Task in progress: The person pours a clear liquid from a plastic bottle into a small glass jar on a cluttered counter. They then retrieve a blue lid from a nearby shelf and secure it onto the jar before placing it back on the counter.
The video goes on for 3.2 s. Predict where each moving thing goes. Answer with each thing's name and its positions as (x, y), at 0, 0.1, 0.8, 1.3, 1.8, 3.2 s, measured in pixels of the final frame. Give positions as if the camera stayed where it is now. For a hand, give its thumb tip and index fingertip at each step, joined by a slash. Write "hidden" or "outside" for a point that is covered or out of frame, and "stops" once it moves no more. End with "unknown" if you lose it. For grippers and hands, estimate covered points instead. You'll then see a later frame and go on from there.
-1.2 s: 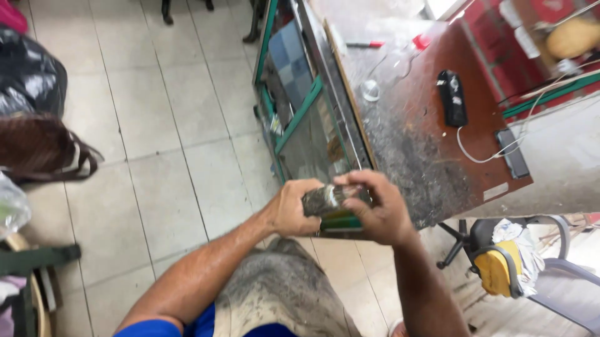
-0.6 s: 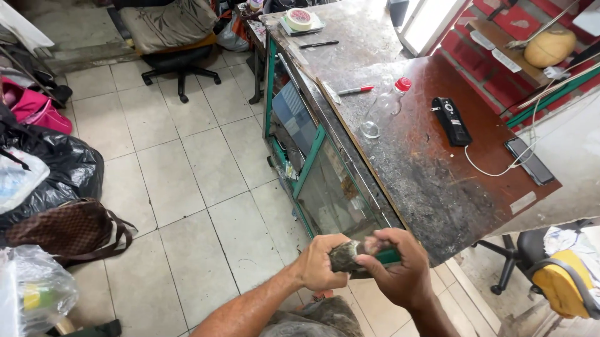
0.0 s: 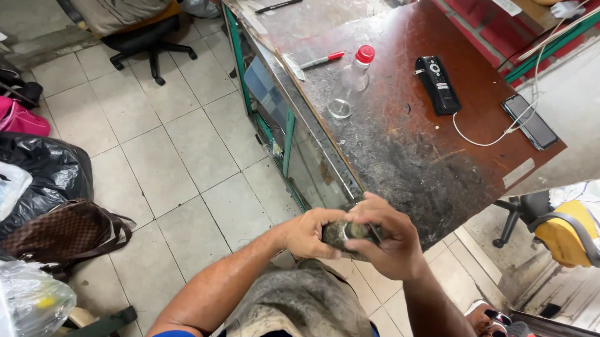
dark worn sharpening stone: (349, 233) (354, 211) (424, 147) (425, 143) hidden hidden
clear plastic bottle with red cap: (350, 85) (350, 85) (350, 85) (344, 82) (269, 175) outside
left hand: (340, 255)/(357, 232) (351, 232)/(359, 206) (375, 145)/(345, 106) (350, 112)/(334, 77) (250, 202)/(270, 172) outside
right hand: (346, 244)/(356, 223) (346, 216)/(366, 198) (430, 139)/(449, 134) (432, 144)/(470, 126) (272, 164)/(261, 143) outside

